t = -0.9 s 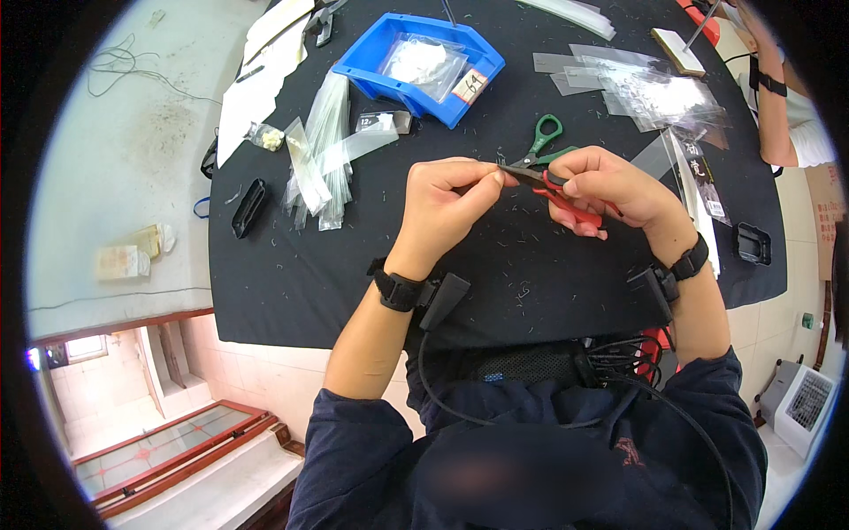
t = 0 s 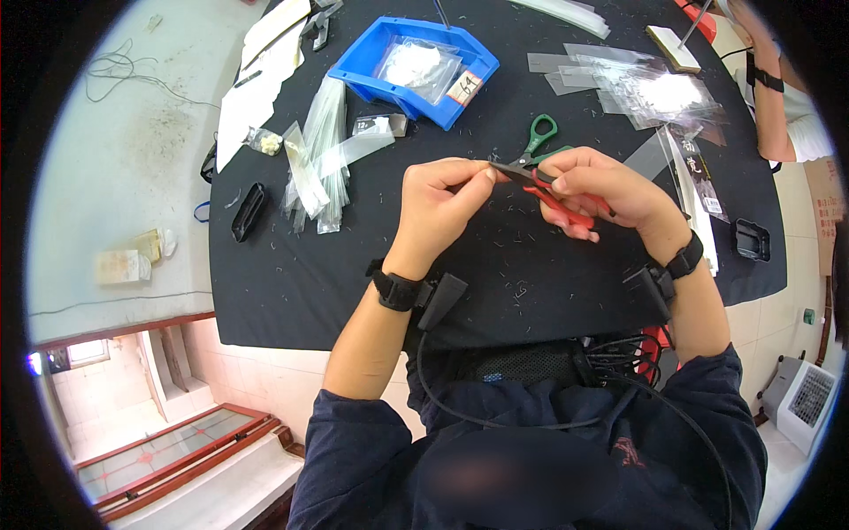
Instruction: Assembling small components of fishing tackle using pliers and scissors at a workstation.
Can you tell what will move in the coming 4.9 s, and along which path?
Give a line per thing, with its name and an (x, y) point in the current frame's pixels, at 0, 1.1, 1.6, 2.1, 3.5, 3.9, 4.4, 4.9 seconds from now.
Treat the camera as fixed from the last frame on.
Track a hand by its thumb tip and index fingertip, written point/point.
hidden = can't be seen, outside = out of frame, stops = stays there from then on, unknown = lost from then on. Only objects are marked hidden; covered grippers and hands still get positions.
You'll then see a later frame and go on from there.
red-handled pliers: (547, 189) (524, 209) (530, 217) stops
small fishing tackle component: (492, 164) (496, 172) (509, 181) (516, 187) (507, 175) (519, 187) (521, 193) (523, 193)
left hand: (490, 175)/(498, 175) (488, 171)/(503, 188) (496, 180)/(509, 202) (505, 186)/(516, 208) (500, 176)/(513, 189) (509, 192)/(525, 204) stops
right hand: (558, 189)/(562, 206) (538, 236)/(558, 219) (532, 187)/(528, 168) (528, 187)/(530, 182) (566, 152)/(549, 130) (538, 195)/(532, 169) (538, 195)/(543, 186) (538, 191)/(545, 177)

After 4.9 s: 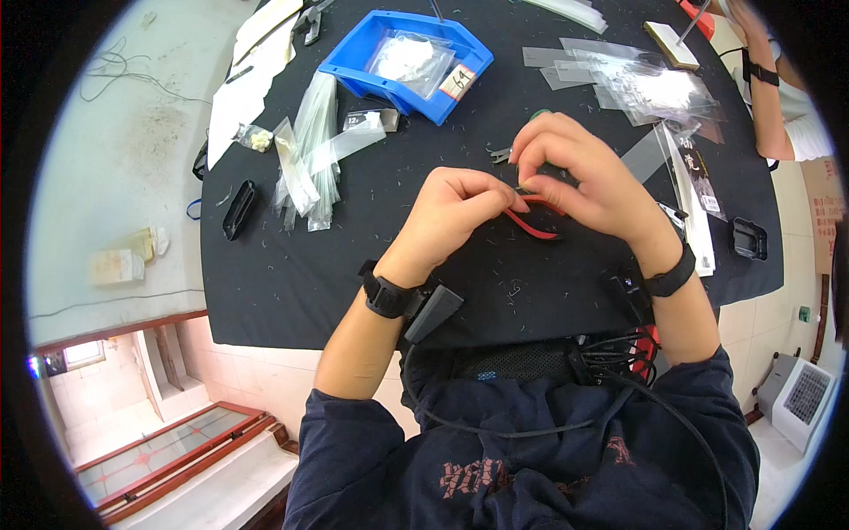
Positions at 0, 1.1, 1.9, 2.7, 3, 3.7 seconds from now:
red-handled pliers: (527, 217) (543, 131) (518, 156) (520, 157) (525, 162) (538, 185)
small fishing tackle component: (517, 189) (453, 135) (464, 140) (469, 144) (473, 149) (484, 161)
left hand: (508, 193)/(519, 206) (449, 145)/(467, 146) (462, 150)/(477, 153) (466, 155)/(481, 156) (470, 160)/(483, 166) (479, 173)/(490, 179)
right hand: (533, 187)/(540, 173) (552, 150)/(547, 152) (535, 187)/(542, 176) (541, 185)/(552, 173) (547, 180)/(559, 184) (569, 170)/(548, 211)

